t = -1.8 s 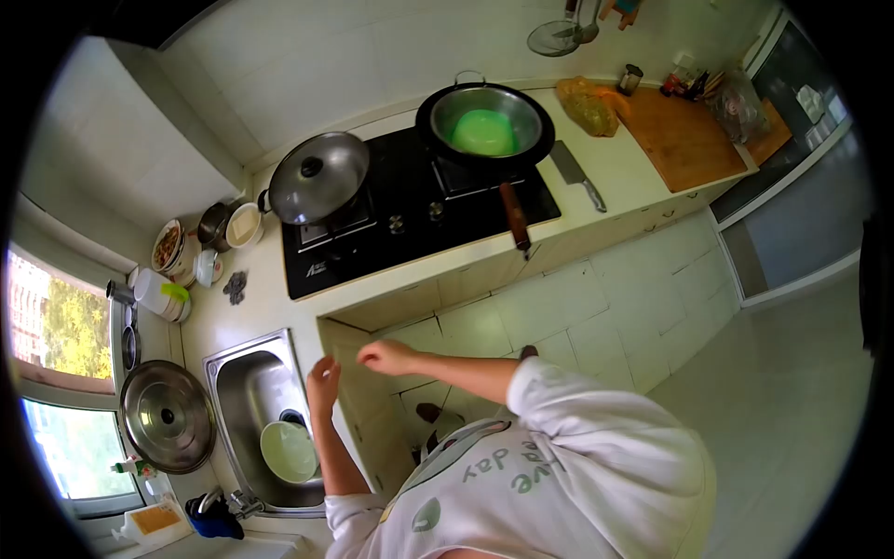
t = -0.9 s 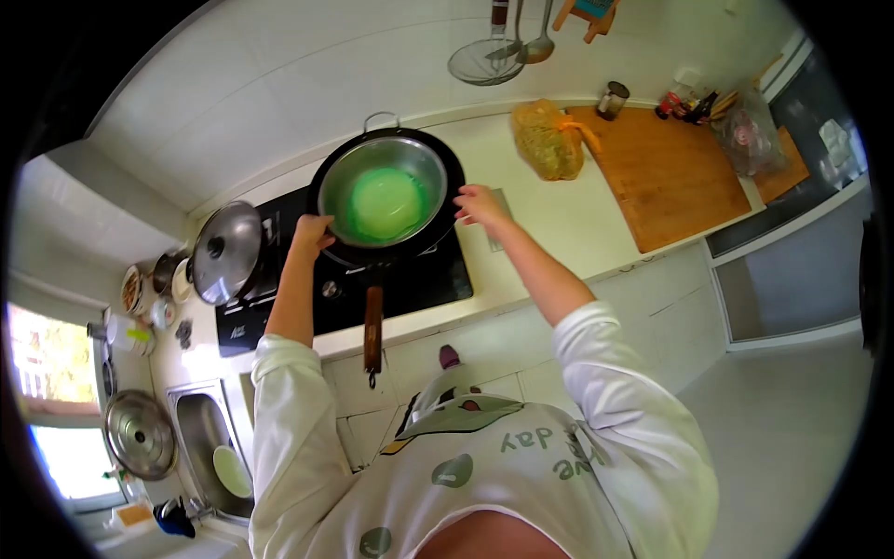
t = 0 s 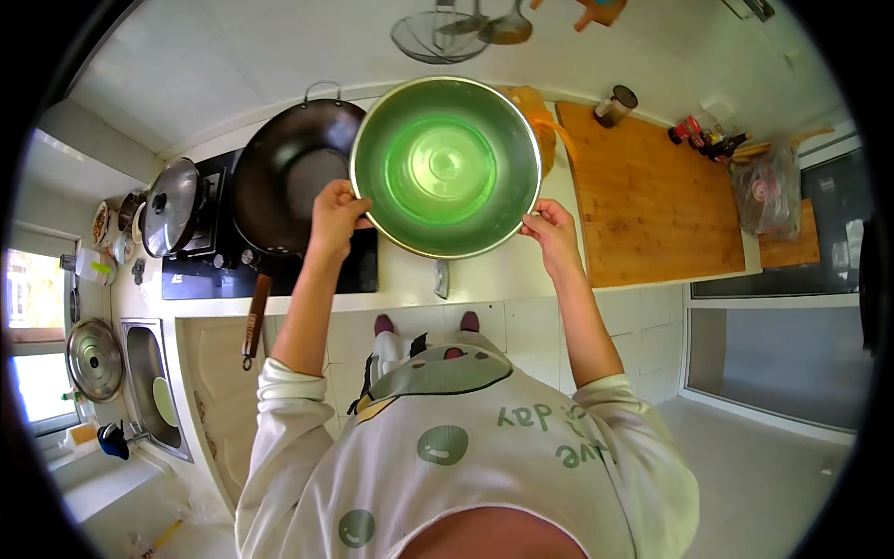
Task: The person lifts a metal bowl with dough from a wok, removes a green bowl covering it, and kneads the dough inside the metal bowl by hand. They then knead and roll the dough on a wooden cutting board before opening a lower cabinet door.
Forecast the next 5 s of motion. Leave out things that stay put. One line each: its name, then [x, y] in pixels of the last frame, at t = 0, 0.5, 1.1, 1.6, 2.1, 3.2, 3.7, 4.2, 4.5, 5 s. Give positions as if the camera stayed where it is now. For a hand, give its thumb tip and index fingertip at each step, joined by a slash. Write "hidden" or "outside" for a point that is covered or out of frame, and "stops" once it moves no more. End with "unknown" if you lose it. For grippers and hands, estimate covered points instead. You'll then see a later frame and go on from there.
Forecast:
metal mixing bowl: [446, 168] [518, 228] [518, 229] [516, 241] stops
green plastic bowl: [441, 169] [518, 230] [520, 228] [510, 234] [507, 241] [545, 170] [435, 132] [444, 142] stops
left hand: [371, 199]/[365, 191] [471, 249]/[464, 243] [474, 227]/[460, 207] [507, 220]/[473, 222] [504, 231]/[473, 231] [529, 167]/[504, 157] [417, 161]/[391, 149] [426, 164]/[400, 146] [477, 200]/[464, 182] [474, 215]/[473, 201]
right hand: [526, 213]/[523, 206] [573, 262]/[573, 256] [578, 257]/[579, 243] [524, 234]/[540, 228] [529, 234]/[540, 238] [576, 199]/[589, 175] [488, 168]/[477, 151] [543, 236]/[550, 221] [519, 218]/[532, 211] [499, 239]/[518, 209]

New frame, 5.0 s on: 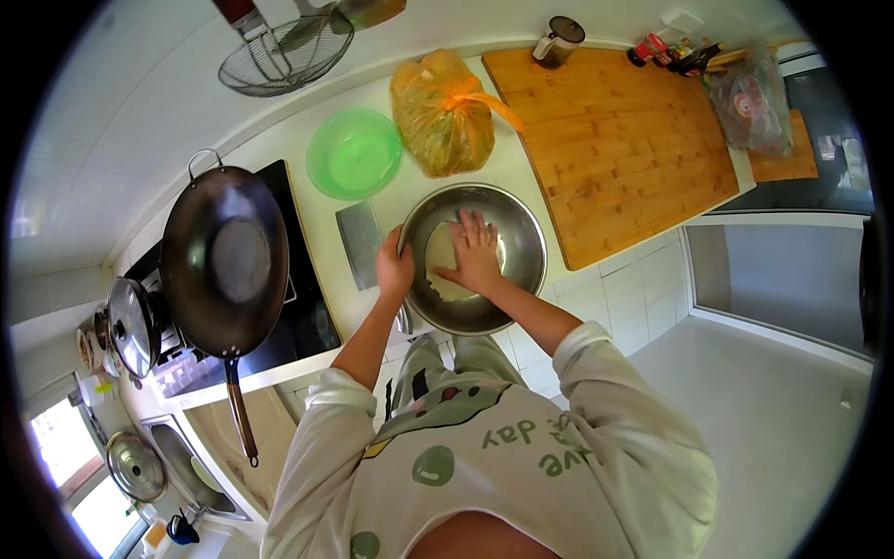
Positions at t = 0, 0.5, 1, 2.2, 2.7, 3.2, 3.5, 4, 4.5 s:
metal mixing bowl: [472, 259] [473, 253] [481, 254] [468, 245] [469, 245] [467, 235] [474, 238] [469, 235] [476, 235]
lump of white dough: [458, 260] [457, 259] [470, 262] [469, 261] [468, 265] [461, 247] [470, 252] [462, 254] [479, 251]
right hand: [443, 261]/[456, 222] [430, 235]/[439, 216] [484, 282]/[480, 277] [449, 264]/[449, 248] [446, 272]/[447, 243] [426, 225]/[437, 219] [440, 247]/[452, 239] [421, 243]/[430, 238] [453, 269]/[465, 265]

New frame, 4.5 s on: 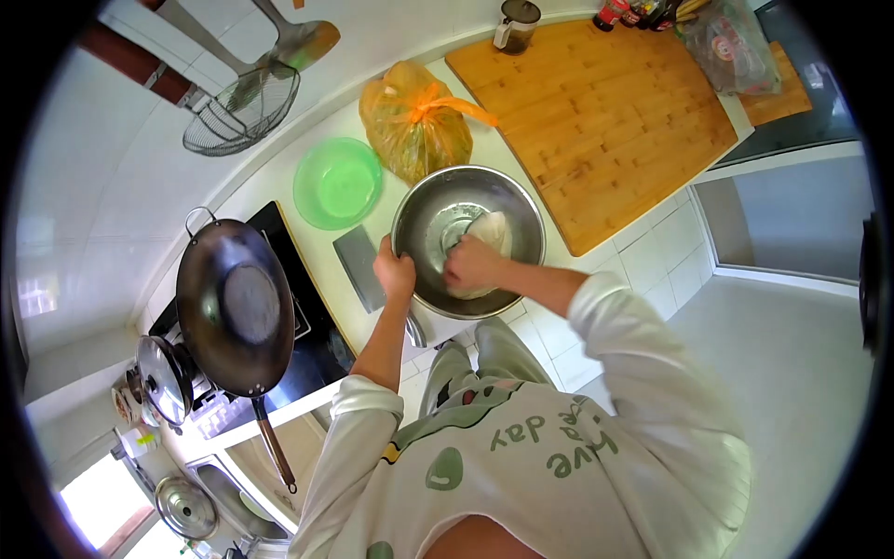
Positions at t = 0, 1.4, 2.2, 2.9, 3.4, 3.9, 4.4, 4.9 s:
metal mixing bowl: [468, 242] [453, 238] [456, 235] [456, 238] [454, 232] [458, 236] [452, 227] [465, 247]
lump of white dough: [479, 254] [462, 266] [459, 239] [470, 251] [457, 244] [474, 244] [460, 236] [473, 252]
right hand: [451, 279]/[463, 272] [457, 299]/[457, 284] [416, 228]/[421, 220] [439, 281]/[440, 264] [407, 240]/[415, 227] [437, 274]/[443, 261] [410, 251]/[420, 247] [435, 230]/[441, 213]

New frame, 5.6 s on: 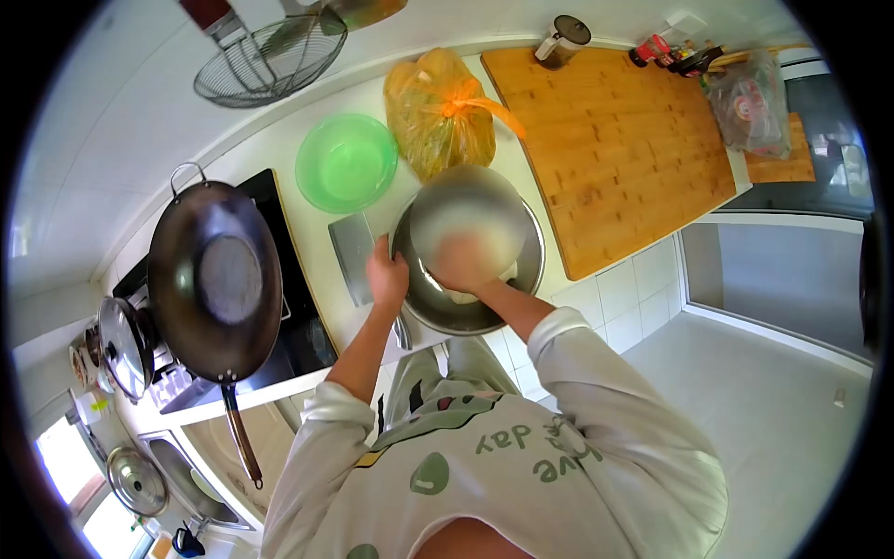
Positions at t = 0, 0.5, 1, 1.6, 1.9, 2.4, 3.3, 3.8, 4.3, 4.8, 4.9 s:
metal mixing bowl: [467, 257] [465, 251] [469, 249] [464, 241] [466, 245] [463, 237] [470, 257] stops
lump of white dough: [476, 261] [469, 246] [485, 249] [470, 242] [489, 248] [469, 235] [460, 254] [460, 268] [469, 275] [457, 260] [458, 260]
right hand: [434, 267]/[436, 250] [422, 243]/[430, 235] [442, 263]/[450, 260] [429, 245]/[440, 247] [459, 271]/[468, 271] [415, 243]/[421, 236] [472, 262]/[472, 258] [451, 265]/[455, 247] [449, 271]/[447, 250] [439, 230]/[448, 224] [439, 226]/[448, 221]

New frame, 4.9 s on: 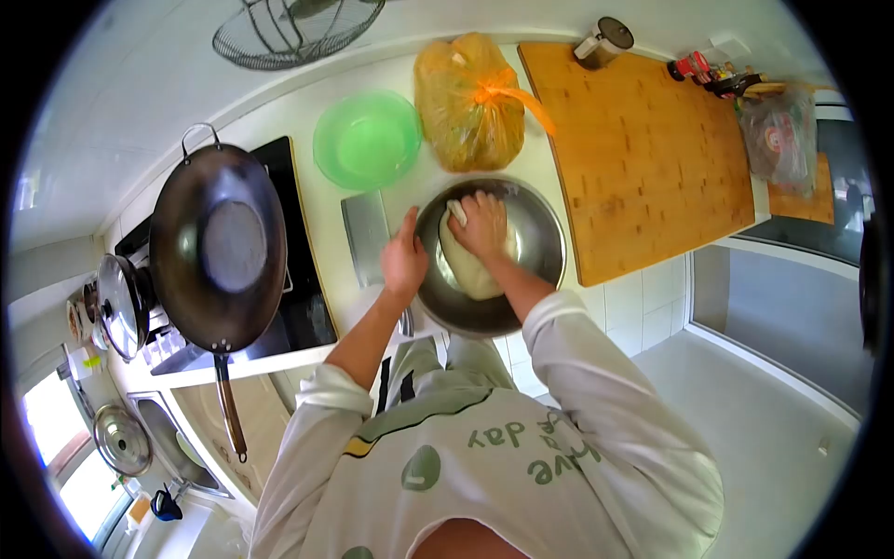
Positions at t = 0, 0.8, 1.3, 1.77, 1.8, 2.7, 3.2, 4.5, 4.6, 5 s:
lump of white dough: [472, 252] [479, 258] [485, 277] [490, 260] [489, 258] [504, 255] [489, 235] [479, 245] [479, 244] [505, 270]
right hand: [456, 214]/[467, 210] [444, 240]/[454, 228] [477, 279]/[483, 271] [455, 253]/[458, 244] [452, 246]/[456, 240] [472, 273]/[480, 267] [446, 239]/[453, 235] [438, 226]/[446, 220] [435, 220]/[446, 219] [489, 276]/[496, 272]

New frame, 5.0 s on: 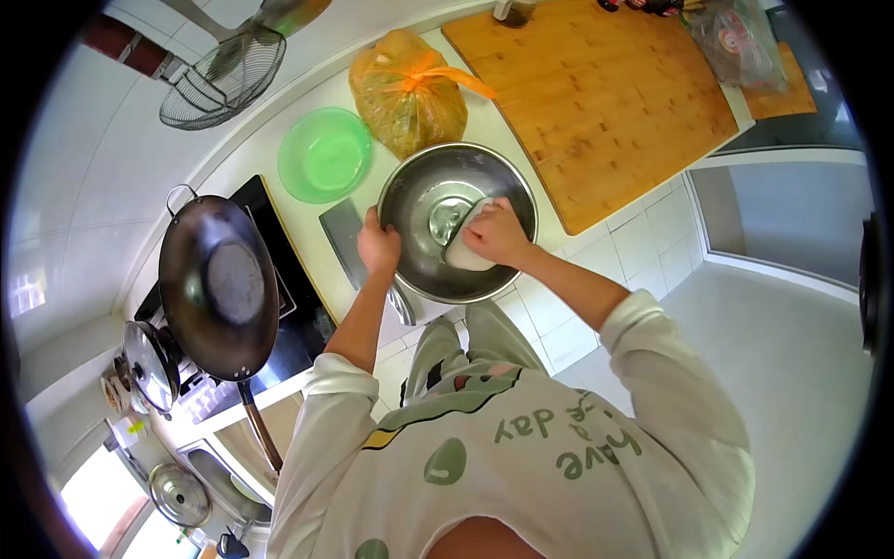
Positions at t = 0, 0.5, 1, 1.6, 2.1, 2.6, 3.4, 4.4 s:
lump of white dough: [476, 236] [454, 212] [456, 221] [452, 245] [438, 212] [451, 246] [449, 222] [443, 209]
left hand: [389, 227]/[380, 208] [389, 225]/[379, 207] [399, 240]/[376, 235] [382, 234]/[368, 213] [381, 236]/[363, 214] [389, 242]/[378, 220] [392, 230]/[361, 222] [389, 243]/[373, 223]
right hand: [462, 246]/[468, 241] [417, 214]/[423, 209] [436, 181]/[442, 179] [426, 236]/[430, 222] [404, 185]/[417, 183] [432, 240]/[434, 231] [440, 180]/[444, 181] [418, 175]/[429, 181]

